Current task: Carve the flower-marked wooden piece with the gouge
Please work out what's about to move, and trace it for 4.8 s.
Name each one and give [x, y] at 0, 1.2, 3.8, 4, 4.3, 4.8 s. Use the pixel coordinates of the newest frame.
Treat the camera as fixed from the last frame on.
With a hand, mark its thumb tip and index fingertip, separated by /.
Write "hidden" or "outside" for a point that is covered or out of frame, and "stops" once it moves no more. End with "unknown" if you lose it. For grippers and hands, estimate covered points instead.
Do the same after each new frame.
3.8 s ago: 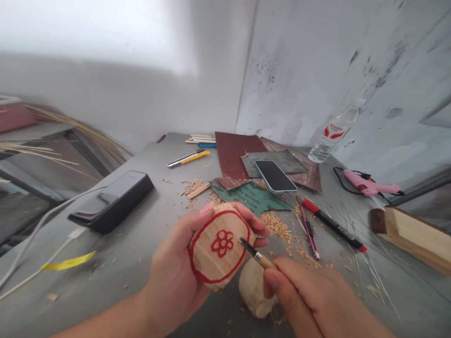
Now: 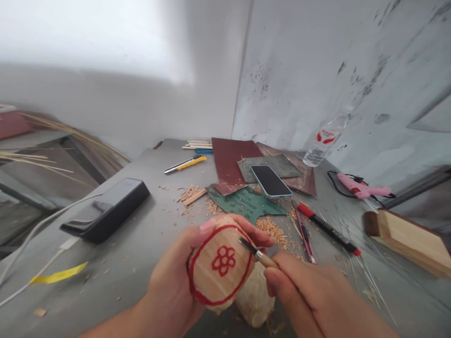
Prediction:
wooden piece with red flower mark: [221, 262] [227, 275] [229, 264] [229, 263] [227, 264] [242, 299]
wooden-handled carving gouge: hidden [263, 263] [265, 253] [274, 254] [282, 249] [282, 254]
left hand: [219, 221]/[256, 232] [230, 230]/[255, 245] [234, 224]/[249, 235] [235, 224]/[247, 236] [232, 222]/[253, 240] [253, 248]/[276, 268]

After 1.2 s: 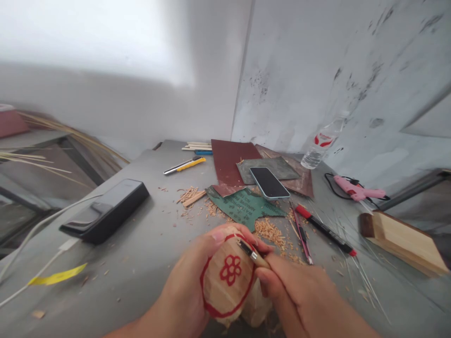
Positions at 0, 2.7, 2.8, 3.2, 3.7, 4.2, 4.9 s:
wooden piece with red flower mark: [228, 274] [228, 264] [229, 263] [227, 264] [241, 298] [242, 285] [211, 241]
wooden-handled carving gouge: [262, 263] [264, 254] [272, 254] [280, 250] [281, 255] [290, 245] [266, 250]
left hand: [231, 231]/[254, 246] [233, 225]/[248, 236] [234, 225]/[247, 237] [232, 223]/[252, 241] [252, 248]/[274, 267] [242, 232]/[276, 256] [204, 205]/[233, 204]
right hand: [258, 265]/[259, 292] [261, 258]/[273, 291] [264, 257]/[274, 276] [265, 250]/[283, 276] [254, 253]/[259, 266] [270, 243]/[271, 254] [262, 254]/[261, 275]

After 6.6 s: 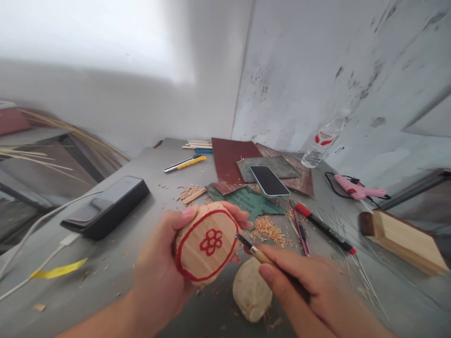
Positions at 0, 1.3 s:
wooden piece with red flower mark: [207, 244] [213, 255]
left hand: [201, 208]/[232, 210] [209, 215]/[241, 226]
right hand: [256, 266]/[256, 294] [260, 261]/[271, 297]

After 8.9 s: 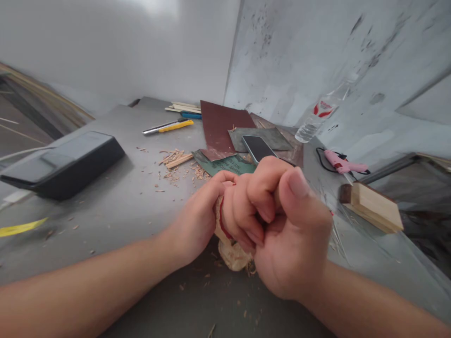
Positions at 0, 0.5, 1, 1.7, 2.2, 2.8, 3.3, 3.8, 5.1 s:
wooden piece with red flower mark: hidden [229, 218] [229, 219] [228, 220] [231, 221] [225, 222] [227, 219] [229, 220] [228, 230]
wooden-handled carving gouge: hidden [283, 195] [280, 197] [276, 199] [291, 191] [262, 213] hidden hidden hidden
right hand: [266, 158]/[268, 229] [280, 149]/[278, 227] [270, 174]/[254, 233] [287, 138]/[274, 228] [293, 135]/[283, 222] [269, 166]/[262, 240] unknown

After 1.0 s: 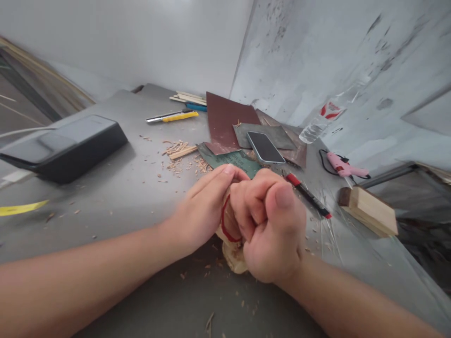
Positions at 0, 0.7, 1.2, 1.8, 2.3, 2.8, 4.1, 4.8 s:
wooden piece with red flower mark: [233, 214] [233, 215] [236, 216] [230, 217] [232, 213] [234, 214] [232, 224] [231, 220]
wooden-handled carving gouge: [295, 194] [291, 196] [305, 190] [275, 209] hidden hidden hidden [265, 244]
right hand: [288, 170]/[263, 229] [309, 134]/[285, 225] [313, 132]/[293, 220] [288, 162]/[271, 236] unknown

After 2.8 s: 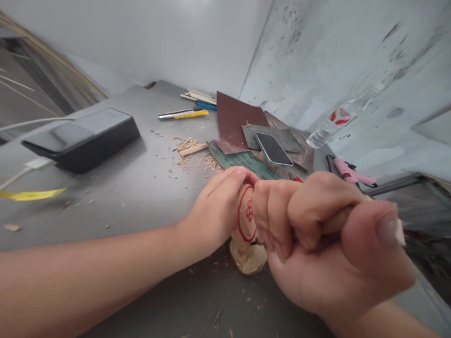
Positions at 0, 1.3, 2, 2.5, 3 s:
wooden piece with red flower mark: [245, 214] [243, 224] [242, 219] [247, 221] [244, 209]
wooden-handled carving gouge: hidden hidden [289, 244] [284, 199] hidden
left hand: [249, 169]/[258, 193] [246, 169]/[257, 193] [245, 169]/[257, 193] [269, 193]/[265, 192] [268, 190]/[267, 184]

